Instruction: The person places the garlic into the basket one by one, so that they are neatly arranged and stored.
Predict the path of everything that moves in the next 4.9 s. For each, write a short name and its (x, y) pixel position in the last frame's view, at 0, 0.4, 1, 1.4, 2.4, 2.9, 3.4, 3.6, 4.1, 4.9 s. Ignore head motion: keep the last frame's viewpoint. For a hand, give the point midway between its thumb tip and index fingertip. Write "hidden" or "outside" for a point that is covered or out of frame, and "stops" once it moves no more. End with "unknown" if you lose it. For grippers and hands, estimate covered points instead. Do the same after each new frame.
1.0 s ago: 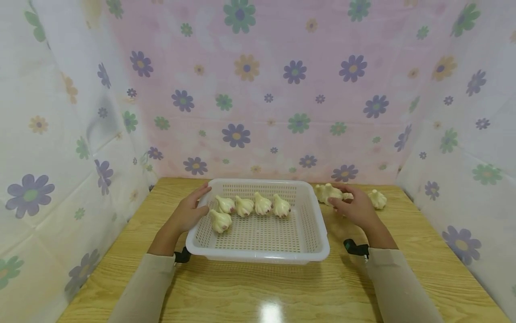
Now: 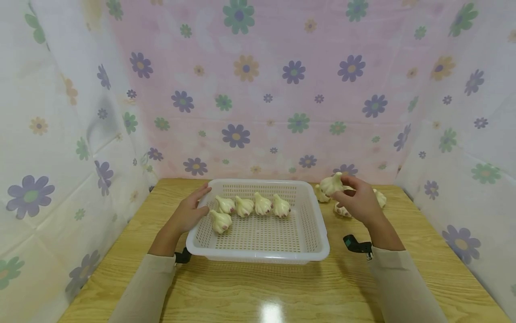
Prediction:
white garlic bulb: (332, 185) (328, 185) (299, 176) (279, 182) (254, 209) (249, 217) (245, 220) (244, 220) stops
right hand: (341, 183) (337, 183) (307, 174) (286, 183) (261, 210) (257, 218) (254, 222) stops

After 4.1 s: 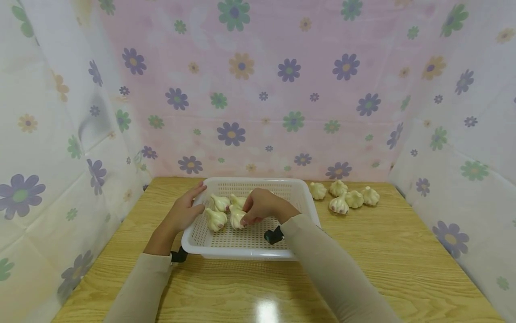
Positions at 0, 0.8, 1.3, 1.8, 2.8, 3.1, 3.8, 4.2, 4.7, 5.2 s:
right hand: (247, 220) (246, 221) (246, 224) (247, 220) (249, 223) (249, 224) (246, 207) (259, 196) (293, 185) (332, 175)

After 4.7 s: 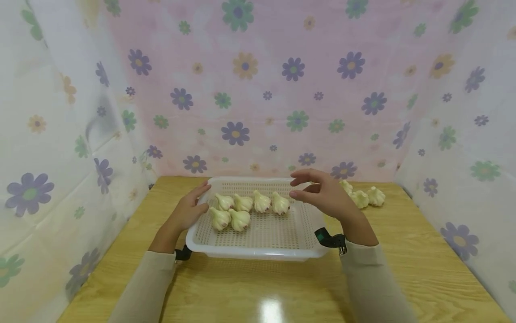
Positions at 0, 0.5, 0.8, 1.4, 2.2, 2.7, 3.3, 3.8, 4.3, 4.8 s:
white garlic bulb: (344, 206) (344, 206) (344, 206) (344, 205) (340, 203) (340, 203) (340, 202) (341, 194) (341, 186) (340, 182)
right hand: (296, 185) (337, 174) (352, 181) (355, 197) (349, 203) (348, 204) (349, 203) (349, 195) (349, 187) (348, 182)

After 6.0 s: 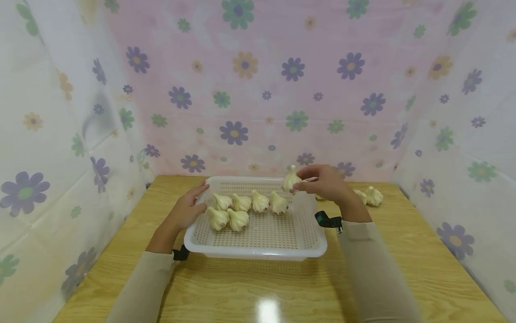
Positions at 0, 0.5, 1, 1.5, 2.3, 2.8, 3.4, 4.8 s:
white garlic bulb: (292, 181) (277, 198) (268, 211) (264, 216) (261, 220) stops
right hand: (300, 181) (285, 195) (274, 209) (271, 215) (268, 218) (268, 218) (267, 218) (265, 207)

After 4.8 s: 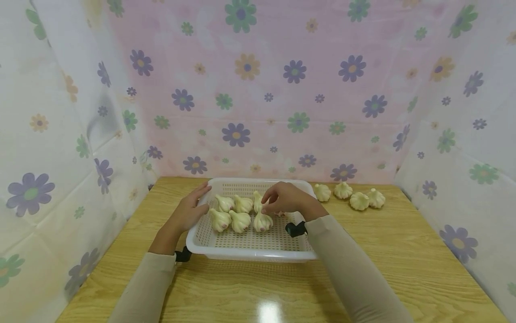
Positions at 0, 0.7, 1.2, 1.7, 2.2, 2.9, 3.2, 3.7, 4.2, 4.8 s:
right hand: (267, 208) (266, 203) (283, 190) (314, 187) (358, 178) (370, 194) (367, 196) (366, 198) (363, 201) (363, 202)

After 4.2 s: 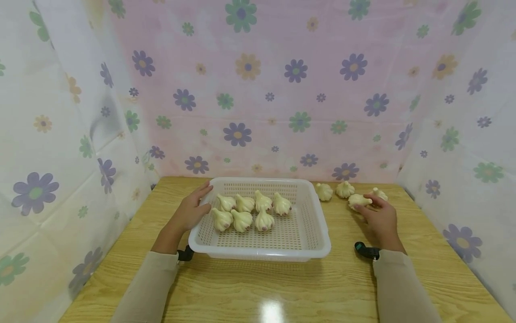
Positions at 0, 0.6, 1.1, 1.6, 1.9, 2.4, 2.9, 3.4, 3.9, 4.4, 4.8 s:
white garlic bulb: (358, 201) (359, 201) (359, 200) (358, 192) (359, 186) (355, 178) (348, 171) (310, 172) (285, 182) (279, 202) (280, 211)
right hand: (365, 200) (365, 201) (366, 200) (369, 193) (368, 188) (363, 179) (356, 173) (317, 172) (290, 181) (284, 199) (287, 209)

